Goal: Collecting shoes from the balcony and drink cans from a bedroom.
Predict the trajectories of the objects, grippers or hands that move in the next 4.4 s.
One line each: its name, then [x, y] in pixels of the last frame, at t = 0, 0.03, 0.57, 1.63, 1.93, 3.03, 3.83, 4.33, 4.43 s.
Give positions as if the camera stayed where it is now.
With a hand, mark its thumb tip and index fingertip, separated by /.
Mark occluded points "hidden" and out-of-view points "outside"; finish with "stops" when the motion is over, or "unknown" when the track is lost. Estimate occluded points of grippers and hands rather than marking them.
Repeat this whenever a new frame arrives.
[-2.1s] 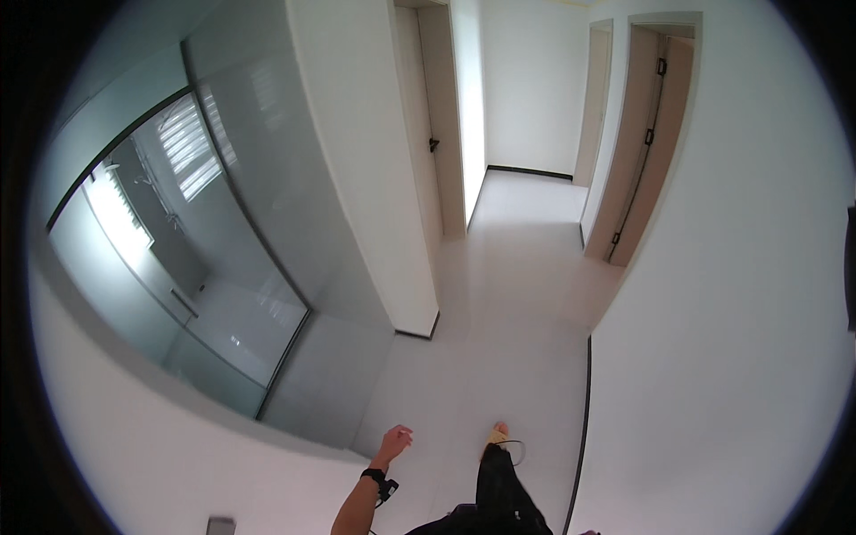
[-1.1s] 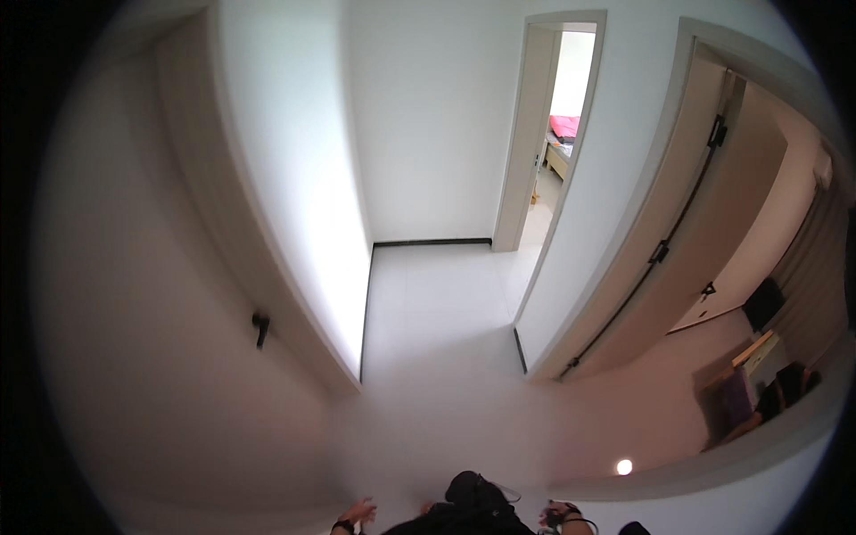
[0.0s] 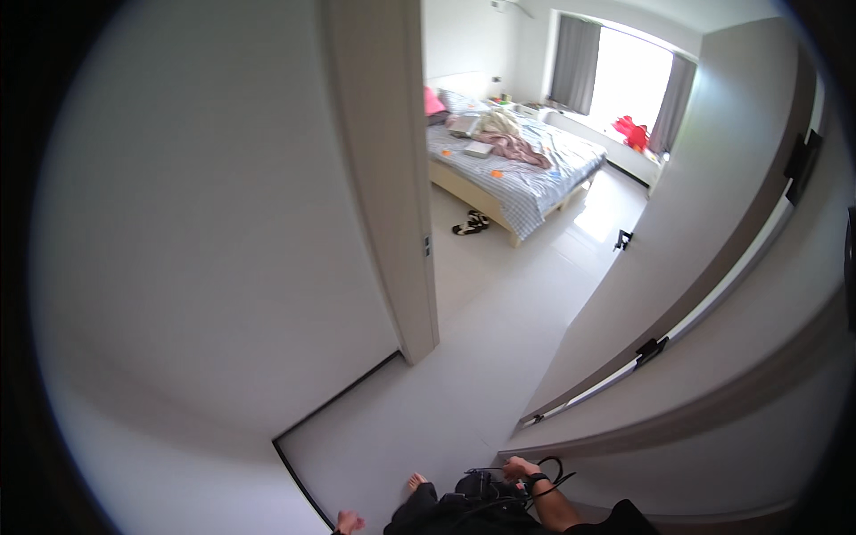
left hand: [354, 510]/[359, 511] [349, 488]/[353, 489] [377, 338]/[378, 342] [502, 176]/[503, 178] [513, 183]/[512, 186] [584, 145]/[584, 147] [601, 120]/[601, 121] [592, 126]/[592, 127] [590, 131]/[590, 133]
right hand: [504, 467]/[508, 472] [500, 459]/[503, 463] [503, 348]/[503, 352] [571, 261]/[570, 265] [602, 217]/[599, 220] [646, 174]/[645, 176] [622, 137]/[622, 138] [596, 146]/[595, 146] [592, 150]/[591, 149]

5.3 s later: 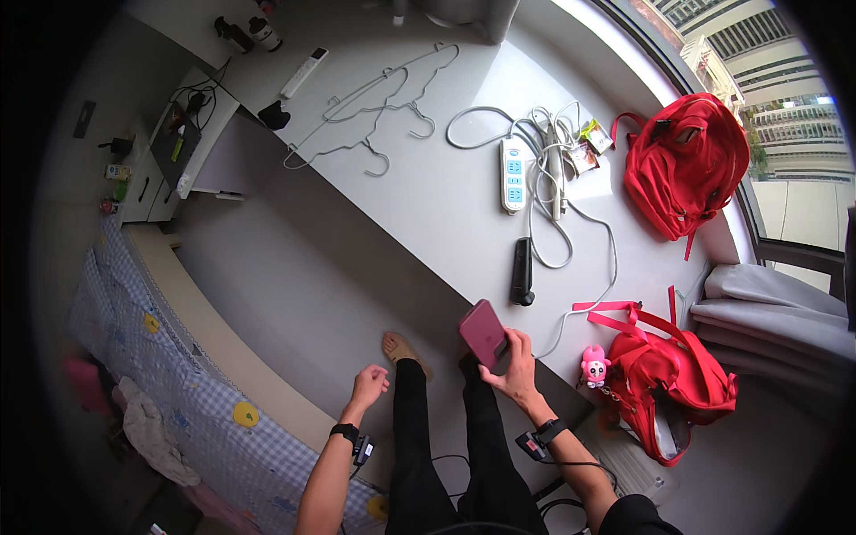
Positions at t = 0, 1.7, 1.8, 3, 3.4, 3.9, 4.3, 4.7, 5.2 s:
crumpled white tissue: hidden [184, 128] [184, 128] [200, 128] [145, 177] [126, 240] [118, 289] [117, 291] [108, 268]
left hand: [384, 372]/[388, 371] [213, 410]/[217, 403] [209, 403]/[214, 397] [170, 271]/[173, 271] [147, 240]/[160, 241] [140, 276]/[143, 273] [124, 280]/[126, 282] [123, 283]/[126, 284] [113, 258]/[117, 260]
right hand: [502, 358]/[528, 326] [226, 196]/[223, 183] [220, 196]/[215, 182] [210, 127]/[207, 120] [156, 178]/[150, 171] [128, 282]/[124, 274] [114, 214]/[106, 201] [124, 209]/[117, 199] [120, 220]/[115, 210]

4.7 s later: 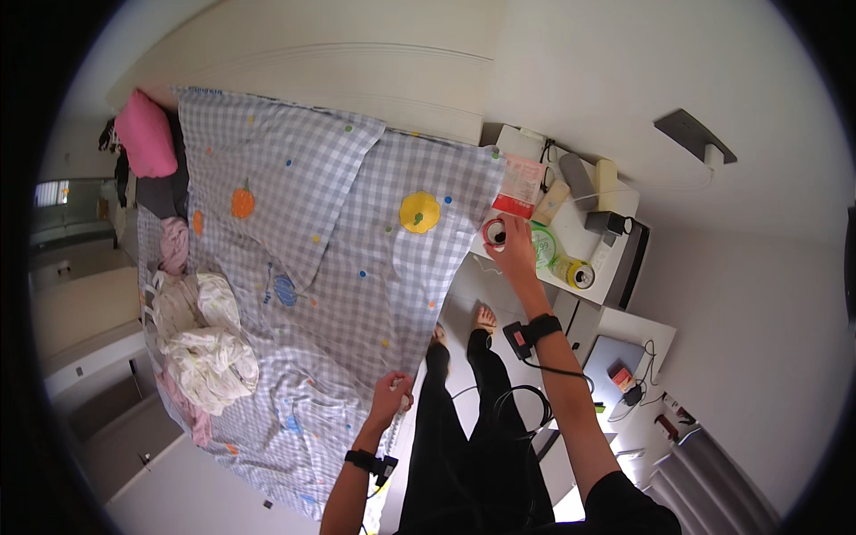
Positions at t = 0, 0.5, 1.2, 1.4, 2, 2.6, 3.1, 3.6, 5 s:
crumpled white tissue: [403, 399] [416, 357] hidden hidden hidden hidden hidden hidden hidden
red drink can: [496, 234] [489, 280] [454, 345] [447, 334] [475, 386] [512, 407] [517, 427] [499, 431] [494, 484]
red cigarette pack: [513, 267] [513, 267] [513, 267] [512, 278] [506, 327] [553, 391] [549, 400] [527, 401] [542, 471]
yellow drink can: [574, 273] [574, 273] [574, 273] [574, 273] [574, 273] [574, 273] [574, 273] [574, 273] [569, 474]
left hand: [410, 379]/[411, 382] [438, 360]/[433, 349] [459, 362]/[459, 328] [451, 353]/[450, 318] [478, 403]/[477, 369] [507, 420]/[518, 384] [514, 438]/[520, 399] [504, 447]/[505, 408] [488, 495]/[511, 471]
right hand: [492, 247]/[504, 214] [485, 289]/[497, 262] [504, 308]/[510, 295] [493, 289]/[497, 274] [519, 333]/[519, 320] [552, 401]/[552, 372] [548, 404]/[549, 375] [555, 375]/[568, 345] [556, 485]/[584, 475]

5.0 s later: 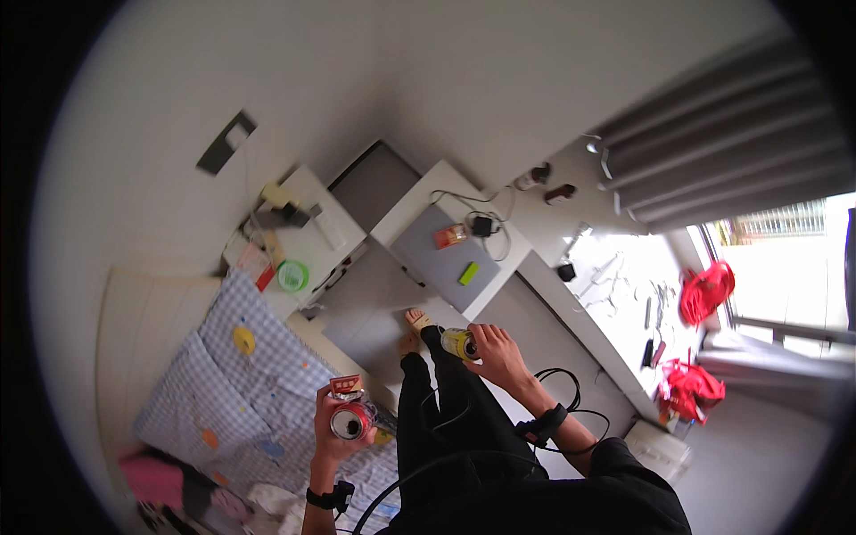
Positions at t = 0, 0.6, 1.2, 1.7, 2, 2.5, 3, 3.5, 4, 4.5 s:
red drink can: [352, 420] [558, 377] [671, 442] [676, 492] [653, 529] outside outside outside outside outside
red cigarette pack: [346, 387] [558, 324] [672, 417] [675, 487] [650, 530] outside outside outside outside outside
yellow drink can: [460, 344] [601, 483] [591, 534] outside outside outside outside outside outside outside
left hand: [374, 429]/[351, 403] [551, 397]/[570, 363] [662, 450]/[671, 440] [670, 498]/[676, 491] [649, 531]/[651, 530] outside outside outside outside outside
right hand: [468, 360]/[473, 331] [591, 489]/[612, 484] outside outside outside outside outside outside outside outside

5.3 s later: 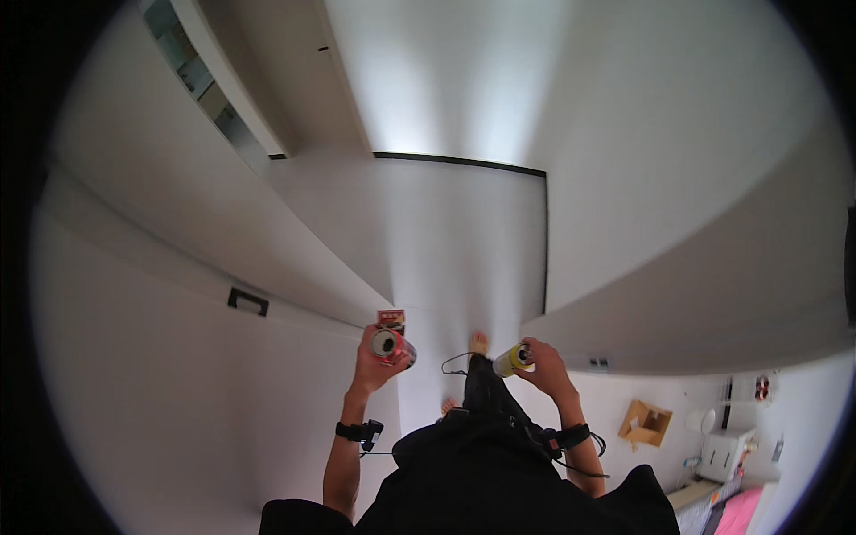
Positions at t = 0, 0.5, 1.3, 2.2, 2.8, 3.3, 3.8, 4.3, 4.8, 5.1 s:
red drink can: [391, 348] [350, 296] [528, 476] [673, 490] [718, 480] [749, 472] [750, 467] [741, 463] stops
red cigarette pack: [391, 320] [366, 276] [545, 479] [679, 486] [722, 474] [751, 467] [752, 465] [743, 460] stops
yellow drink can: [514, 360] [463, 312] [481, 526] outside outside [722, 516] [738, 484] [738, 470] stops
left hand: [412, 357]/[393, 333] [365, 268]/[365, 265] [504, 480]/[529, 470] [665, 498]/[681, 477] [710, 488]/[718, 471] [741, 482]/[747, 467] [745, 474]/[750, 463] [736, 469]/[742, 457] stops
right hand: [517, 371]/[525, 342] [464, 324]/[474, 298] [474, 529]/outside outside outside [723, 518]/[728, 518] [739, 486]/[743, 485] [738, 472]/[744, 468] stops

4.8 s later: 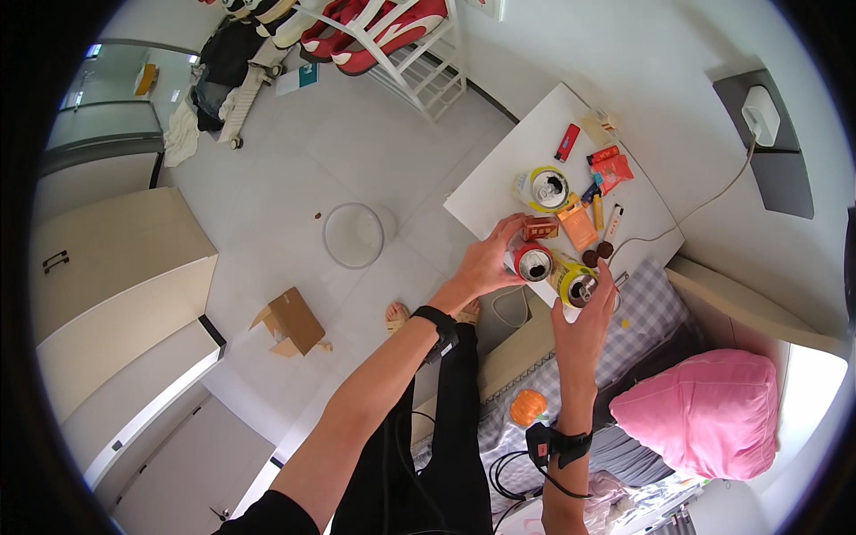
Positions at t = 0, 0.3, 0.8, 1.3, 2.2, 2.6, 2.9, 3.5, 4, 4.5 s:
crumpled white tissue: hidden hidden [490, 230] [463, 222] hidden hidden hidden hidden hidden hidden
left hand: [532, 282]/[525, 218] [526, 285]/[518, 213] [502, 243]/[490, 200] [428, 245]/[417, 211] [339, 513]/[340, 512] [319, 508]/[322, 506] [286, 503]/[288, 500] [212, 452]/[214, 450] [181, 425]/[182, 424] [162, 395]/[163, 394]
right hand: [563, 303]/[602, 262] [558, 311]/[599, 267] [572, 332]/[608, 295] [583, 364]/[611, 331] [298, 399]/[300, 386] [223, 373]/[225, 368] [200, 400]/[202, 396] [152, 391]/[153, 388] [132, 357]/[135, 357] [124, 347]/[126, 346]

